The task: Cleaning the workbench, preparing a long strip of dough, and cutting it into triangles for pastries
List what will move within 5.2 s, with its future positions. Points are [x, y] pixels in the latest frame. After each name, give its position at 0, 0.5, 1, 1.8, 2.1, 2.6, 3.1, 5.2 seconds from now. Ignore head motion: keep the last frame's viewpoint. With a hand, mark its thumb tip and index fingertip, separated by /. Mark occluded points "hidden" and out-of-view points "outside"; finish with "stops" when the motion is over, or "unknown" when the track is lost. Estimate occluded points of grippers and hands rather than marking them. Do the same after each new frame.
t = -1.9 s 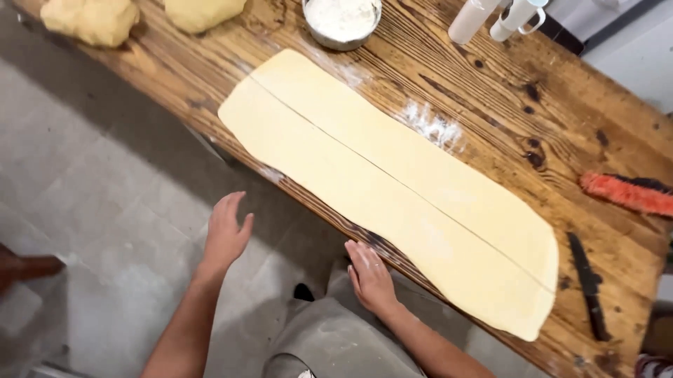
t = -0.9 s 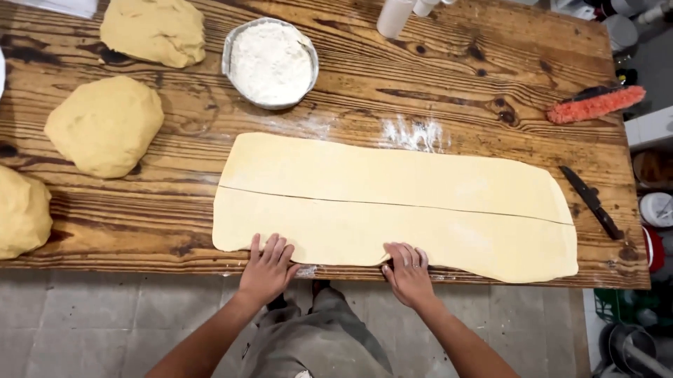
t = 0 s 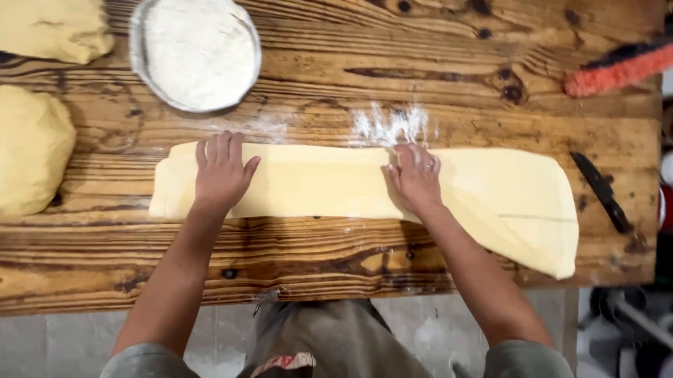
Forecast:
long rolled dough sheet: [363, 189] [351, 193] [379, 190] [370, 189] [363, 187] [359, 188] [361, 187] [383, 181]
left hand: [260, 158]/[239, 135] [430, 205]/[431, 177] [457, 215]/[449, 192] [461, 163]/[448, 157] [461, 165]/[448, 155] [453, 163]/[444, 154] [452, 162]/[442, 155] [181, 202]/[148, 204]
right hand: [390, 167]/[397, 149] [516, 262]/[536, 251] [515, 265]/[526, 254] [559, 175]/[556, 168] [550, 172]/[549, 164] [558, 158]/[551, 151] [569, 174]/[570, 169] unknown

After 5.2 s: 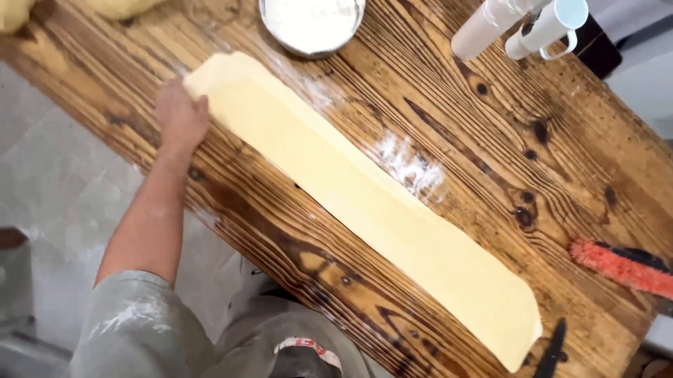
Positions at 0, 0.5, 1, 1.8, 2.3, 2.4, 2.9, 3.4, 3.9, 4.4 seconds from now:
long rolled dough sheet: [368, 205] [351, 187] [331, 174] stops
black kitchen knife: hidden hidden [321, 361] outside outside outside outside outside outside outside
thin dough trimmings: hidden hidden hidden hidden hidden hidden hidden hidden [209, 72] [178, 40]
left hand: [206, 96]/[181, 78] [225, 62]/[217, 54] [177, 83]/[196, 43] [233, 42]/[239, 50] [228, 43]/[233, 49] [230, 46]/[234, 51] [231, 63]/[238, 58] [213, 50]/[224, 55] [217, 43]/[225, 48] outside/[202, 8]

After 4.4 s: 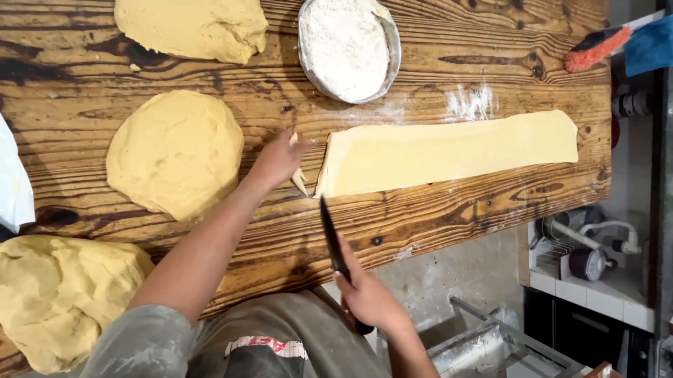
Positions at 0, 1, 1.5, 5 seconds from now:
black kitchen knife: [336, 255] [373, 172] [362, 183] hidden
thin dough trimmings: [299, 173] [281, 199] stops
left hand: [309, 142]/[293, 132] [345, 204]/[328, 181] [357, 197]/[343, 172] [322, 214]/[323, 190]
right hand: [336, 275]/[340, 233] [388, 195]/[371, 166] [378, 213]/[365, 178] unknown

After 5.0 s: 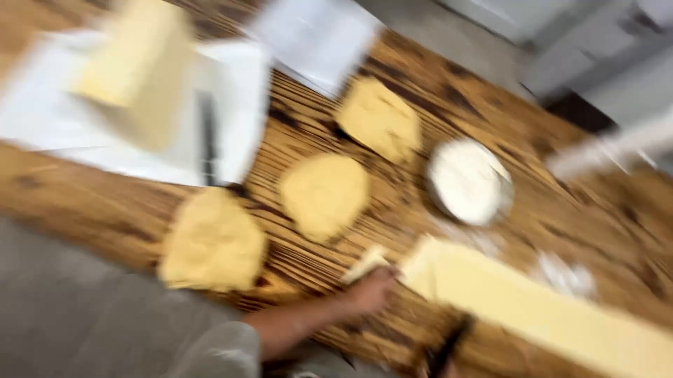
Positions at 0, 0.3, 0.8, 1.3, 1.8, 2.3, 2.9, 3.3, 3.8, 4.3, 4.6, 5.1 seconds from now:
black kitchen knife: hidden [452, 316] [461, 279] [460, 282] [451, 288] [453, 357] [503, 302] [506, 292] [504, 295] [498, 289] [537, 313] [524, 307]
left hand: [392, 295]/[401, 275] [395, 296]/[407, 278] [443, 271]/[454, 251] [453, 264]/[461, 245] [454, 265]/[460, 244] [441, 267]/[445, 241] [417, 301]/[405, 265] [478, 301]/[470, 271] [481, 291]/[472, 264] [479, 292]/[471, 266] [480, 283]/[482, 258] [493, 288]/[488, 259]

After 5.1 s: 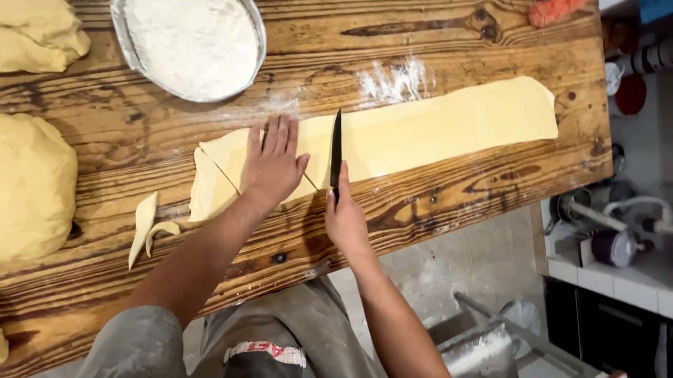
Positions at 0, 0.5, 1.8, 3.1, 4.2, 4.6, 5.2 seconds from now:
black kitchen knife: [335, 166] [327, 153] [366, 149] [384, 148] [403, 139] [391, 150] [407, 185]
left hand: [311, 155]/[295, 123] [324, 148]/[324, 118] [330, 184]/[324, 153] [363, 152]/[344, 128] [392, 135]/[390, 106] [389, 137]/[387, 109] [388, 137]/[386, 109]
right hand: [329, 196]/[343, 162] [320, 184]/[330, 150] [381, 177]/[370, 146] [404, 175]/[386, 146] [398, 167]/[405, 136] [382, 182]/[395, 153] [405, 207]/[403, 176]

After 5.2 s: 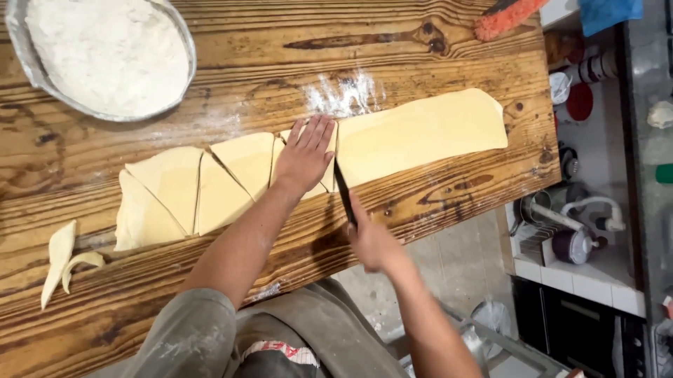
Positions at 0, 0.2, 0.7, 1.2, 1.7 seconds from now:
black kitchen knife: [346, 204] [351, 231] [391, 181] [390, 150] [381, 148]
left hand: [333, 151]/[331, 123] [335, 149]/[332, 120] [350, 196]/[346, 164] [370, 175]/[356, 149] [368, 155]/[348, 135]
right hand: [343, 228]/[344, 194] [358, 256]/[352, 221] [398, 214]/[395, 181] [407, 174]/[389, 146] [399, 173]/[380, 146]

